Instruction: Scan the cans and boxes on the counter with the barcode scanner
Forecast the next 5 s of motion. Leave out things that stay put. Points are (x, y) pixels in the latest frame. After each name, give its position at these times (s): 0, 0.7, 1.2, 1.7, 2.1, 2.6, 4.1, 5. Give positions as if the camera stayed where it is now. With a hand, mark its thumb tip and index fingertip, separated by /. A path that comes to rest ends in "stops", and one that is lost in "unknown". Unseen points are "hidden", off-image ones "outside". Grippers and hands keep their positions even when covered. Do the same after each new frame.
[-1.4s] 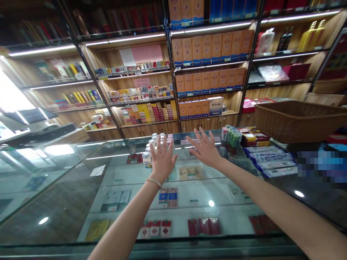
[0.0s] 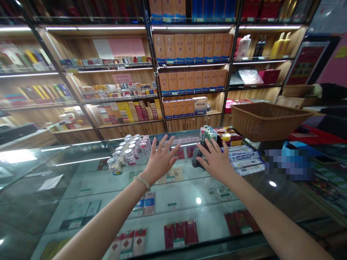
pink and white gum pack: (202, 134) (202, 134) (201, 133) (199, 132) (198, 131) (182, 143) (183, 164) (182, 167)
left hand: (177, 157)/(180, 146) (199, 135)/(202, 127) (201, 133)/(204, 128) (201, 131)/(204, 128) (195, 133)/(198, 132) (180, 141)/(182, 140) (180, 165)/(180, 162) (173, 172)/(171, 168)
right hand: (199, 156)/(197, 145) (202, 150)/(204, 141) (202, 149)/(203, 141) (202, 149)/(204, 140) (201, 150)/(203, 141) (197, 156)/(198, 146) (188, 170)/(188, 159) (190, 169)/(191, 166)

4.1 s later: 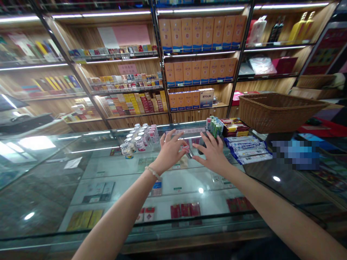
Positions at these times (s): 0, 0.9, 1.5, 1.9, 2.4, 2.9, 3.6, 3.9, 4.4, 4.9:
left hand: (186, 150)/(186, 148) (179, 157)/(178, 153) (179, 157)/(176, 156) (180, 158)/(178, 157) (179, 159)/(178, 151) (180, 158)/(179, 153) (183, 160)/(182, 153) (182, 158)/(181, 155) stops
right hand: (193, 155)/(193, 146) (195, 155)/(196, 152) (194, 157)/(194, 150) (194, 155)/(194, 151) (195, 156)/(195, 149) (193, 156)/(195, 149) (194, 156)/(194, 153) (194, 156)/(194, 153) (199, 158)/(206, 135) (202, 156)/(210, 141)

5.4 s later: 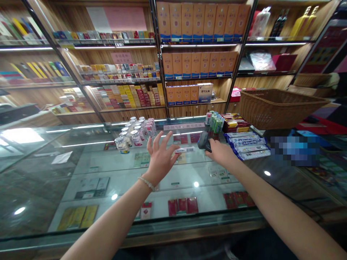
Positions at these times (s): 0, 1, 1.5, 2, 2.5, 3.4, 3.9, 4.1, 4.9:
pink and white gum pack: (185, 150) (165, 138) (166, 138) (169, 139) (172, 143) (176, 145) (180, 148) (180, 148) (180, 143)
black handheld barcode scanner: (209, 145) (203, 147) (202, 149) (204, 145) (206, 146) (217, 153) stops
left hand: (178, 153)/(178, 150) (161, 142)/(159, 140) (160, 142)/(159, 140) (162, 143)/(161, 141) (167, 146)/(166, 144) (170, 148)/(169, 145) (175, 150)/(173, 147) (175, 151)/(173, 147) (177, 150)/(174, 144)
right hand: (206, 151)/(210, 145) (197, 157)/(197, 156) (196, 159)/(194, 154) (201, 152)/(204, 143) (206, 151)/(207, 144) (198, 151)/(200, 132) (192, 150)/(193, 140) (186, 151)/(186, 144) (183, 150)/(183, 148)

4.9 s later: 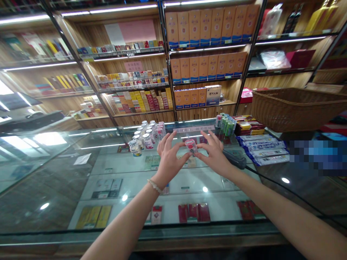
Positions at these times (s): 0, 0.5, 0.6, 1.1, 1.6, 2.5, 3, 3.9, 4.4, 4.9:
pink and white gum pack: (191, 146) (189, 150) (188, 150) (183, 153) (168, 149) (156, 145) (157, 142) (158, 139) stops
left hand: (189, 153)/(185, 146) (186, 152)/(184, 150) (185, 153)/(184, 151) (182, 154)/(180, 154) (166, 151)/(166, 151) (154, 148)/(155, 148) (153, 146)/(154, 138) (151, 146)/(156, 136) (151, 146)/(156, 136) (154, 145)/(151, 130)
right hand: (194, 152)/(194, 150) (194, 150)/(195, 144) (193, 150)/(194, 145) (186, 150)/(187, 149) (172, 146)/(171, 144) (162, 146)/(161, 144) (162, 143)/(162, 141) (163, 141)/(163, 140) (164, 141)/(163, 140) (161, 143)/(163, 128)

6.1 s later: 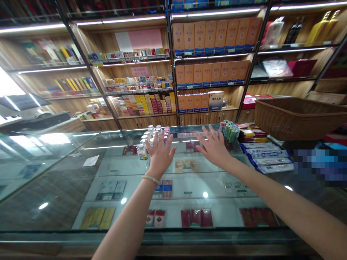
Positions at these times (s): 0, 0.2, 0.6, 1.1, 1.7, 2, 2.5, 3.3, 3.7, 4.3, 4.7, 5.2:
green gum pack: hidden hidden hidden hidden hidden hidden hidden hidden hidden (224, 129) (207, 131) (202, 145)
left hand: (174, 147)/(172, 136) (177, 148)/(176, 137) (179, 148)/(179, 138) (181, 149)/(182, 140) (207, 141)/(207, 133) (224, 132)/(224, 126) (232, 130)/(232, 125) (232, 131)/(233, 128) (232, 130)/(234, 129) (223, 127)/(222, 125) (205, 130)/(205, 128) (198, 142)/(198, 140)
right hand: (198, 145)/(195, 134) (210, 144)/(207, 133) (221, 143)/(219, 133) (225, 149)/(223, 140) (224, 151)/(223, 142) (223, 151)/(223, 143) (224, 151)/(225, 143) (240, 140)/(245, 130) (240, 138)/(245, 128) (236, 140)/(241, 130) (233, 141)/(236, 132) (231, 144)/(232, 134)

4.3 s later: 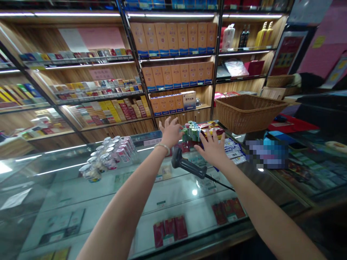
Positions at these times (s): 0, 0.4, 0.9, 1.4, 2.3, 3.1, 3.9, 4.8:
green gum pack: (185, 134) (168, 140) (161, 157) (159, 169) (160, 170) (161, 170) (161, 168) (160, 174)
left hand: (183, 133)/(183, 131) (165, 139)/(165, 136) (156, 154)/(157, 152) (154, 167)/(155, 163) (155, 169)/(157, 164) (160, 176)/(160, 172) (161, 176)/(159, 176) (156, 171)/(156, 166)
right hand: (195, 145)/(200, 134) (192, 147)/(195, 137) (190, 150)/(192, 139) (189, 152)/(191, 141) (162, 168)/(163, 161) (162, 165)/(163, 163) (165, 179)/(161, 155) (169, 181)/(158, 163)

